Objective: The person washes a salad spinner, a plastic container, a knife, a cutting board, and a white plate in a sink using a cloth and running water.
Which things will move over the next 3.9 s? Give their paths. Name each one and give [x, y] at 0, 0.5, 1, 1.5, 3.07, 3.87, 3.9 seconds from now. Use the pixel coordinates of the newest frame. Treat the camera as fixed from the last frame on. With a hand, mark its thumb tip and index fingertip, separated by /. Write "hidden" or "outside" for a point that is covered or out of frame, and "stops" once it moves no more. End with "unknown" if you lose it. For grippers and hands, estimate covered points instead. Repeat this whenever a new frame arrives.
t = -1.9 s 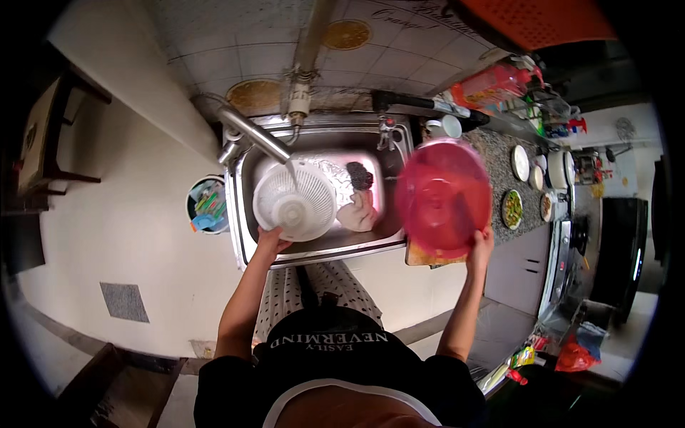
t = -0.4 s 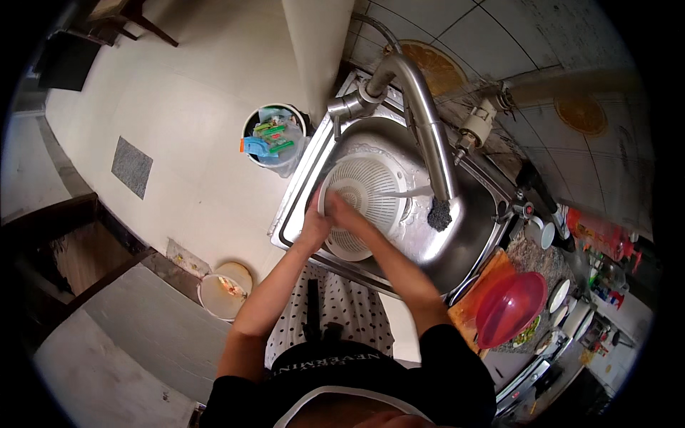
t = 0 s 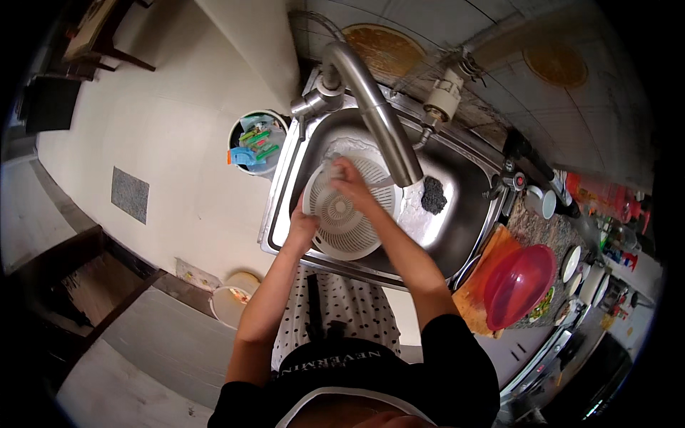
white slotted colander basket: [349, 208] [354, 207] [353, 200] [345, 194] [338, 194] [349, 194] [349, 194]
whitish dishcloth: [333, 171] [318, 200] [351, 171] [411, 171] [356, 159] [351, 162] [345, 154]
right hand: [327, 186]/[329, 172] [316, 220]/[312, 207] [339, 179]/[348, 165] [374, 177]/[369, 166] [347, 191]/[342, 178] [343, 154]/[340, 144] [336, 157]/[333, 146]

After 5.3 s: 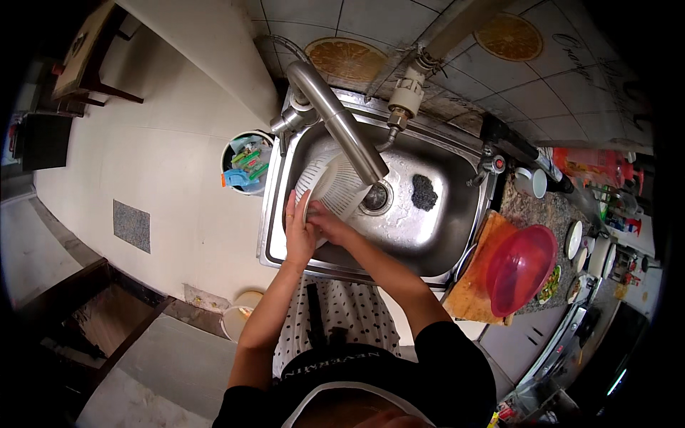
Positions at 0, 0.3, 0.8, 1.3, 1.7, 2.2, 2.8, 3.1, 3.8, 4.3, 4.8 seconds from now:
whitish dishcloth: hidden hidden hidden hidden hidden [316, 193] [316, 185] [316, 181] [325, 196] [333, 214] [350, 227]
right hand: [307, 228]/[307, 210] [364, 197]/[355, 189] [311, 218]/[312, 210] [309, 207]/[308, 203] [335, 226]/[334, 223] [310, 211]/[311, 210] [374, 150]/[385, 149] [306, 185]/[311, 172] [326, 203]/[332, 194] [333, 213]/[339, 208] [311, 181]/[311, 167]

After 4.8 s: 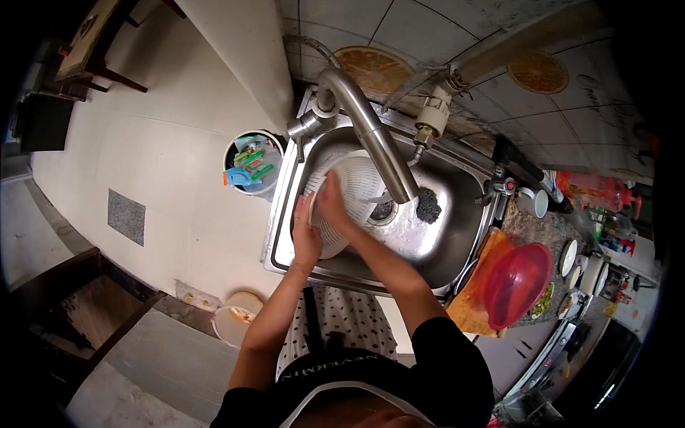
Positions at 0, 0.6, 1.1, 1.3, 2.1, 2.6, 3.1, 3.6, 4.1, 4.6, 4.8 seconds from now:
white slotted colander basket: [346, 201] [348, 208] [405, 206] [402, 210] [484, 235] [406, 206] [406, 205] [475, 247] [483, 276] [509, 305] [536, 307]
red translucent plastic bowl: [519, 285] [519, 285] [519, 285] [519, 285] [519, 285] [499, 259] [516, 250] hidden hidden hidden hidden
whitish dishcloth: [352, 237] [371, 255] hidden hidden hidden [423, 243] stops
left hand: [309, 230]/[311, 197] [308, 223]/[310, 194] [349, 203]/[349, 187] [355, 195]/[353, 187] [429, 234]/[432, 219] [378, 213]/[383, 199] [369, 212]/[373, 196] [414, 246]/[418, 226] [427, 262]/[439, 232] [486, 291]/[496, 262] [531, 286]/[528, 269]
right hand: [318, 187]/[319, 173] [360, 241]/[355, 230] [415, 235]/[420, 219] [430, 256]/[463, 235] [492, 296]/[523, 279] [491, 301]/[497, 289] [511, 302]/[544, 293] [464, 285]/[482, 276] [516, 298]/[515, 283] [533, 298]/[533, 292] [542, 310]/[541, 304]

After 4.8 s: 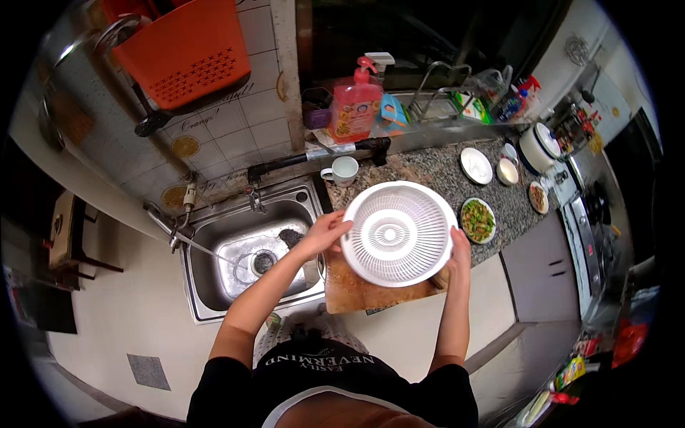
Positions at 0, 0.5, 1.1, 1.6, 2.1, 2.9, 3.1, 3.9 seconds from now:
white slotted colander basket: [398, 233] [429, 200] stops
clear rectangular plastic container: hidden hidden hidden hidden hidden [413, 141] [407, 143] [333, 239]
left hand: [350, 224]/[350, 216] [292, 256]/[295, 253] [224, 273]/[229, 271] [218, 271]/[221, 270] [249, 292]/[252, 295] [258, 315]/[255, 308] [257, 316]/[255, 309] [266, 292]/[265, 290]
right hand: [454, 228]/[449, 225] [468, 224]/[465, 222] [452, 254]/[453, 254] [454, 243]/[444, 247] [414, 186]/[409, 187] [443, 120]/[444, 123] [445, 120]/[445, 121] [351, 227]/[348, 227]

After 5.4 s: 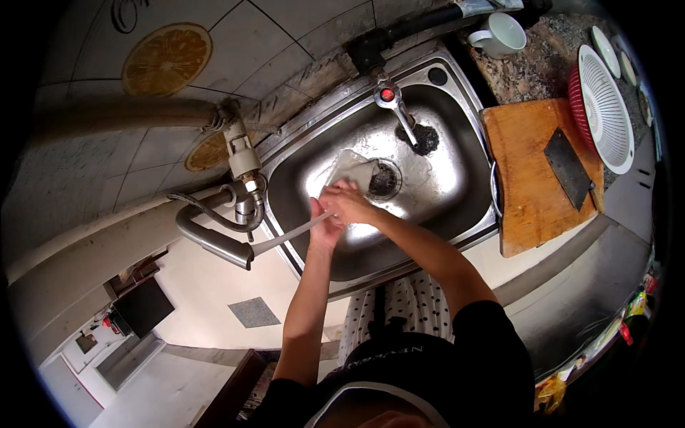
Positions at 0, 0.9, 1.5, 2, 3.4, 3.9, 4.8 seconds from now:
clear rectangular plastic container: [349, 178] [341, 186] [348, 196] [342, 229] [355, 201] [344, 190] [341, 197]
left hand: [310, 199]/[326, 188] [310, 205]/[326, 195] [324, 229]/[337, 219] [327, 213]/[349, 209] [315, 197]/[337, 192] [308, 211]/[326, 203] [313, 215]/[326, 203]
right hand: [330, 214]/[325, 205] [336, 213]/[334, 208] [335, 221]/[334, 220] [333, 241]/[333, 226] [325, 218]/[319, 204] [322, 231]/[315, 221] [330, 224]/[323, 212]

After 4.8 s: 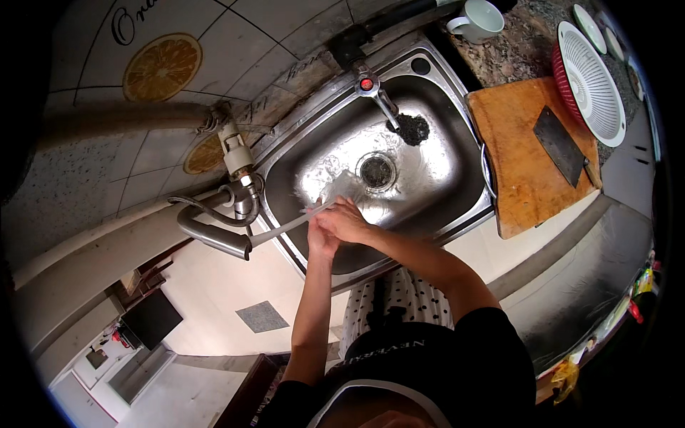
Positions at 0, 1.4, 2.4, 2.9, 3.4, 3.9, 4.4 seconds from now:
whitish dishcloth: hidden [339, 226] [328, 214] [344, 178] [352, 194] [412, 166] [426, 179]
clear rectangular plastic container: [339, 194] [335, 191] [343, 214] [344, 217] [336, 209] [338, 205] [390, 183]
left hand: [312, 212]/[324, 200] [320, 207]/[331, 203] [328, 216]/[340, 218] [329, 216]/[336, 224] [321, 207]/[331, 203] [322, 209]/[333, 206] [302, 204]/[309, 204]
right hand: [329, 220]/[321, 208] [327, 222]/[329, 208] [325, 217]/[327, 209] [335, 190]/[341, 184] [346, 206]/[348, 201] [392, 189]/[400, 174] [385, 183]/[389, 180]

